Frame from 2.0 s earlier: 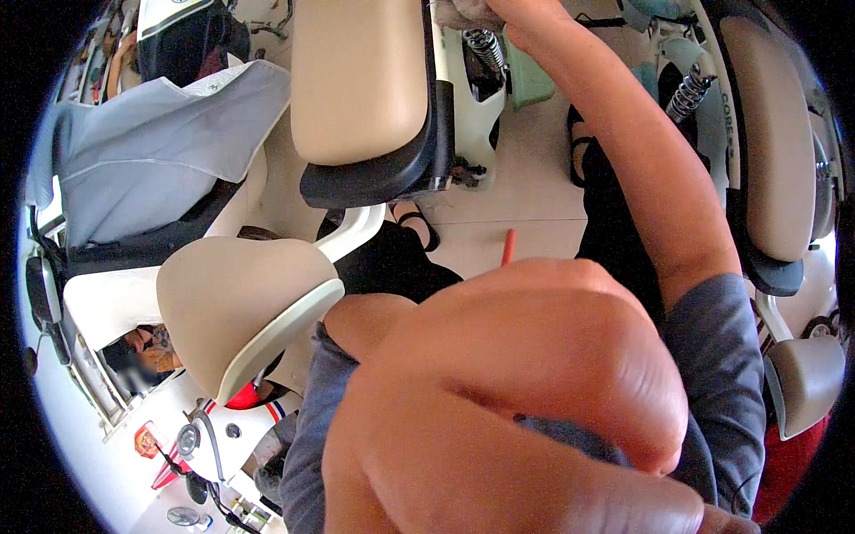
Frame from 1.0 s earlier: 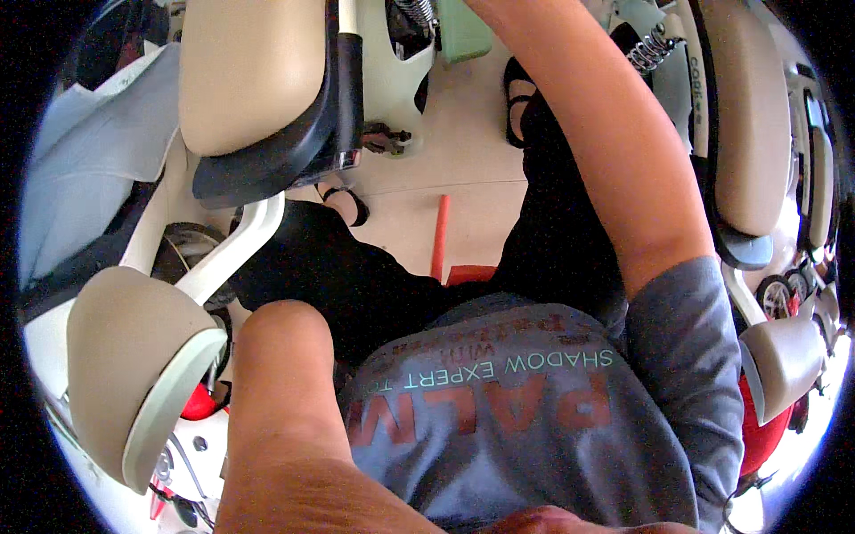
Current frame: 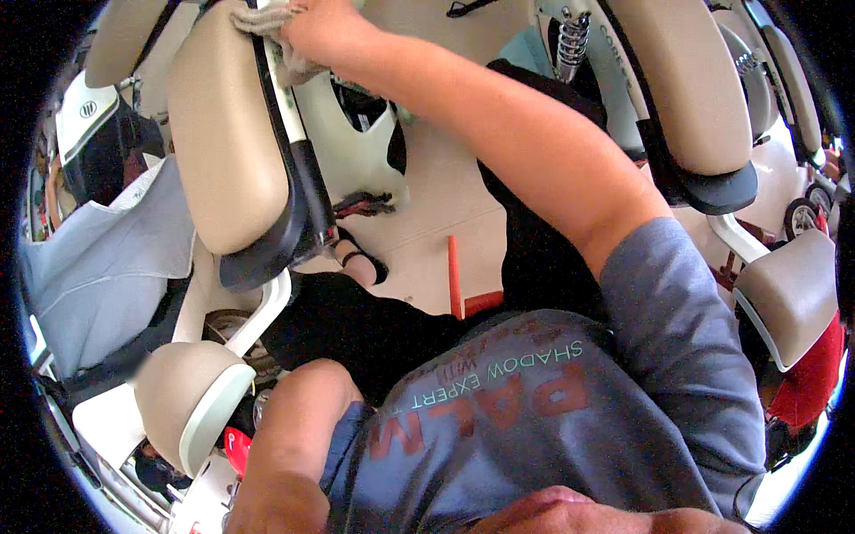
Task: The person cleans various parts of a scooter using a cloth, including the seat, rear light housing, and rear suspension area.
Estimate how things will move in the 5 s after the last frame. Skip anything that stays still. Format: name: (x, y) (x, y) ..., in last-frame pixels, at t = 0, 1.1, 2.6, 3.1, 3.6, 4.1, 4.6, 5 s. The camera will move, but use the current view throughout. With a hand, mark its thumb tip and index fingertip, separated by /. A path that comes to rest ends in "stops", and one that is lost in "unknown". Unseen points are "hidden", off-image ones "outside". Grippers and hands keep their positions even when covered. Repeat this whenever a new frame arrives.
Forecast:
gray-beige cleaning cloth: (283, 33) (324, 44) (312, 50) (312, 46) (309, 45) (311, 29) stops
left hand: outside outside outside outside outside (496, 515)/outside (524, 325)/(566, 323) (415, 250)/(414, 226)
right hand: (290, 37)/(283, 26) (323, 48)/(316, 27) (302, 23)/(295, 20) (303, 26)/(289, 20) (305, 25)/(295, 13) (311, 26)/(306, 13) stops

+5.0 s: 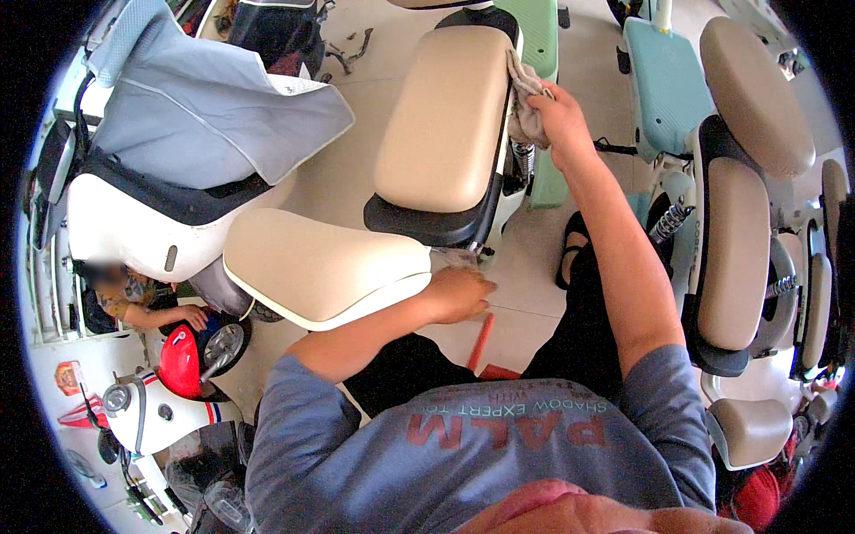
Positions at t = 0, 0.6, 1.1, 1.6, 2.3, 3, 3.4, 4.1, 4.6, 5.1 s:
gray-beige cleaning cloth: (525, 100) (524, 97) (523, 103) (509, 147) (523, 143) (551, 111) (527, 112) (518, 141) (522, 151) (488, 285)
left hand: (485, 304)/(492, 287) (361, 154)/(356, 138) (405, 112)/(412, 100) (403, 112)/(419, 107) (405, 113)/(417, 100) (408, 108)/(422, 95) (407, 113)/(418, 99) (400, 114)/(416, 110) (403, 112)/(424, 120) (406, 114)/(428, 121)
right hand: (531, 97)/(526, 85) (530, 93)/(527, 78) (523, 103)/(524, 83) (519, 161)/(516, 132) (519, 130)/(509, 128) (564, 96)/(553, 94) (526, 112)/(518, 109) (519, 127)/(509, 132) (525, 139)/(518, 138) (483, 287)/(486, 283)

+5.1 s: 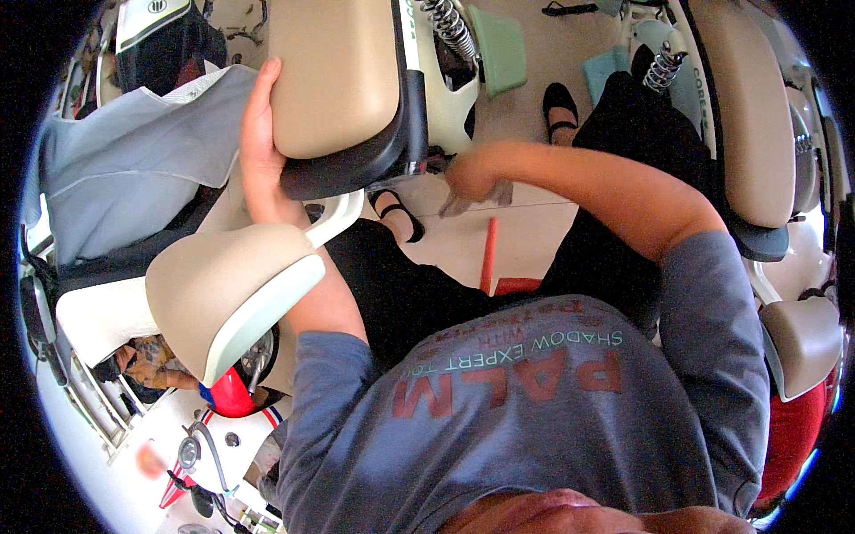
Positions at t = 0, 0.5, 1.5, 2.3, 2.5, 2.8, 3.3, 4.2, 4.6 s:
gray-beige cleaning cloth: (470, 195) (434, 79) (423, 49) outside outside outside outside outside (487, 27)
left hand: (279, 63)/(313, 55) (274, 63)/(307, 54) (274, 63)/(310, 54) (276, 63)/(310, 53) (275, 62)/(309, 55) (275, 63)/(302, 51) (271, 61)/(299, 46) stops
right hand: (466, 199)/(469, 193) (442, 91)/(435, 83) (439, 56)/(440, 44) outside (442, 0)/outside (468, 3)/outside outside outside (475, 12)/(472, 6)

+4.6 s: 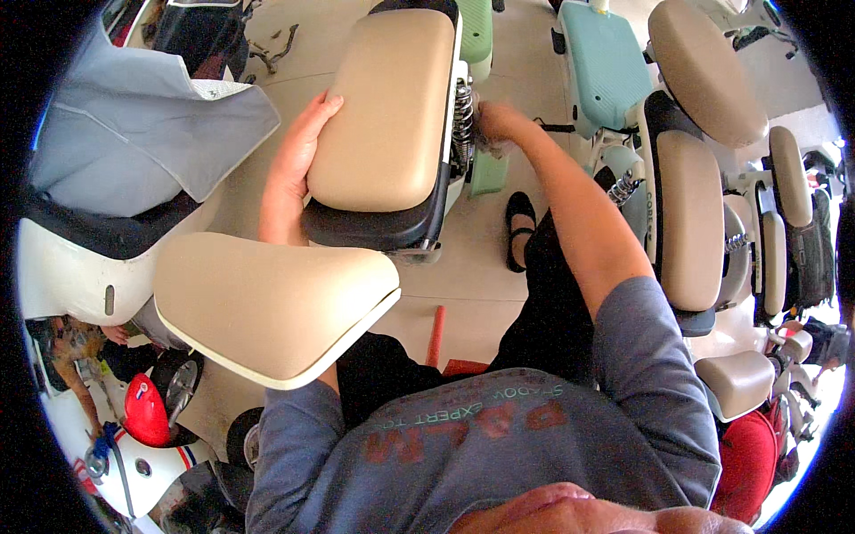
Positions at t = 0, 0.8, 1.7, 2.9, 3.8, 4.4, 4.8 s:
gray-beige cleaning cloth: (486, 133) (472, 108) (470, 114) (470, 124) (468, 123) (468, 122) (466, 129)
left hand: (336, 97)/(351, 94) (336, 97)/(358, 112) (340, 96)/(364, 110) stops
right hand: (481, 118)/(480, 111) (474, 109)/(469, 99) (467, 134)/(473, 107) (445, 140)/(444, 120) (466, 103)/(471, 105) (462, 155)/(457, 123) (483, 137)/(475, 126)

